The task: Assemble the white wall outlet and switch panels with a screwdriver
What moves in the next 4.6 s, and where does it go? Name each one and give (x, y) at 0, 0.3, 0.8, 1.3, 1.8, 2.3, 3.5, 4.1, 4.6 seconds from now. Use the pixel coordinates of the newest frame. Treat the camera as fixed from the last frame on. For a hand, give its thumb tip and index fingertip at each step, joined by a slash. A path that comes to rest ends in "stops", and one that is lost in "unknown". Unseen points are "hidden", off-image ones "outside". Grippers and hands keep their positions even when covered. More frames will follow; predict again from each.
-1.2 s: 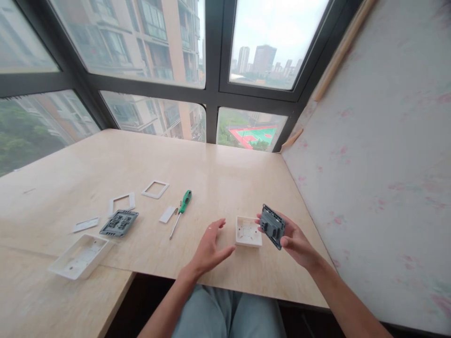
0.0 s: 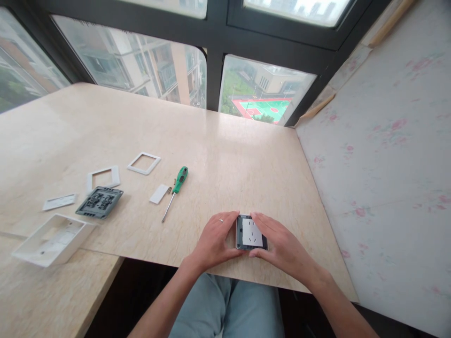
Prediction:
right hand: (249, 253)/(247, 215) (251, 252)/(251, 213) (255, 251)/(258, 215) (253, 252)/(258, 219) (251, 254)/(258, 222) (250, 252)/(253, 221) (252, 259)/(262, 220) (252, 255)/(259, 218) (253, 253)/(258, 221)

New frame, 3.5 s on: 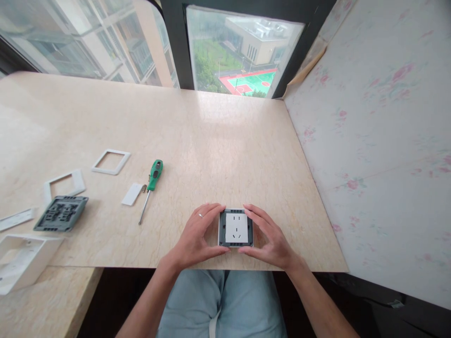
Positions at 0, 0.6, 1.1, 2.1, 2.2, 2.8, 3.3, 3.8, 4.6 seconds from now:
grey socket module with white face: (236, 228) (236, 225) (237, 224) (235, 224) (236, 225) (236, 220) (237, 219) (249, 216) (238, 219)
left hand: (230, 248)/(226, 207) (232, 246)/(227, 205) (233, 250)/(226, 206) (233, 247)/(226, 202) (232, 245)/(226, 203) (233, 237)/(226, 203) (238, 246)/(224, 199) (233, 243)/(225, 202) (232, 240)/(221, 202)
right hand: (239, 249)/(245, 210) (240, 245)/(243, 207) (240, 243)/(242, 210) (240, 246)/(242, 210) (239, 247)/(242, 210) (236, 243)/(240, 203) (239, 234)/(235, 202) (251, 234)/(250, 199) (245, 233)/(232, 204)

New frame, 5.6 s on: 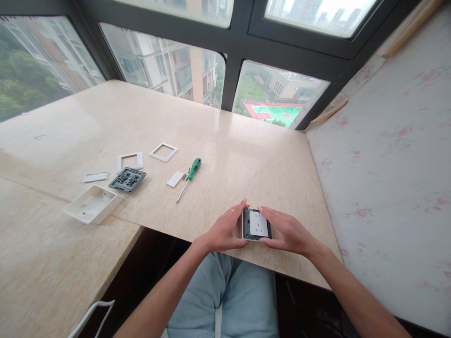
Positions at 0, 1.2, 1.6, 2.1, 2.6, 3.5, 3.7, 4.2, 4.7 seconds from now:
grey socket module with white face: (257, 224) (256, 225) (266, 219) (266, 217) (277, 228) (269, 230) stops
white plastic mounting box: (252, 226) (253, 229) (252, 226) (258, 238) (263, 244) (267, 234) stops
left hand: (245, 243)/(247, 199) (246, 242)/(250, 206) (256, 251)/(246, 200) (260, 256)/(247, 206) (260, 256)/(262, 213) (268, 254)/(261, 211) (267, 250)/(261, 211) (268, 252)/(259, 212) (270, 254)/(261, 212)
right hand: (262, 238)/(257, 210) (261, 240)/(254, 214) (268, 233)/(265, 205) (265, 232)/(268, 207) (278, 243)/(282, 214) (271, 247)/(272, 213) (274, 247)/(275, 213) (274, 248)/(276, 217) unknown

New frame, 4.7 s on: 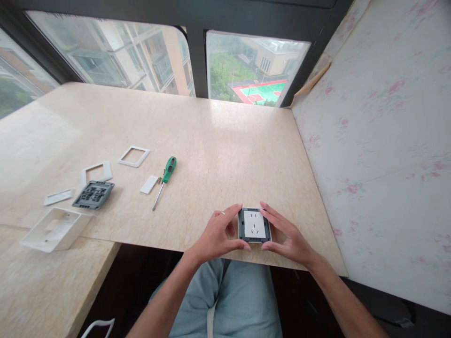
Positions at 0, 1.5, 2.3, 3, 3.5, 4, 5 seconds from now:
left hand: (254, 251)/(244, 206) (254, 250)/(244, 207) (254, 248)/(243, 201) (248, 235)/(246, 209) (248, 235)/(243, 207) (245, 223)/(242, 207) (243, 223)/(242, 208)

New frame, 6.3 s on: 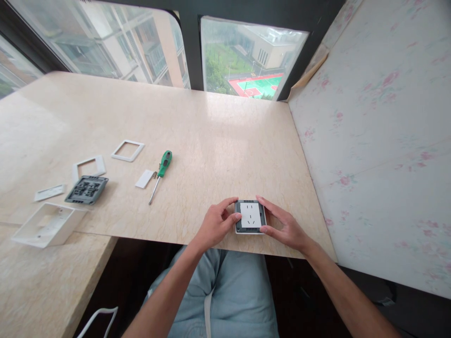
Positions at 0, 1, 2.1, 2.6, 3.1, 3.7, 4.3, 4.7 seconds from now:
left hand: (240, 213)/(239, 200) (243, 217)/(241, 199) (249, 241)/(241, 201) (251, 243)/(242, 202) (248, 233)/(242, 201) (241, 217)/(241, 200) stops
right hand: (260, 228)/(259, 198) (260, 233)/(260, 200) stops

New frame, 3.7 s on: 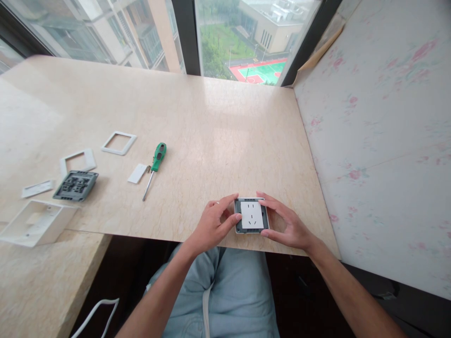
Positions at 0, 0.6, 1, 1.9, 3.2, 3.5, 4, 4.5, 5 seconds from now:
right hand: (262, 232)/(258, 202) (262, 232)/(257, 202) (262, 232)/(259, 201) (262, 231)/(259, 201) (262, 233)/(258, 202) (262, 232)/(257, 204) (263, 237)/(258, 203) (261, 232)/(257, 204) (260, 232)/(266, 195)

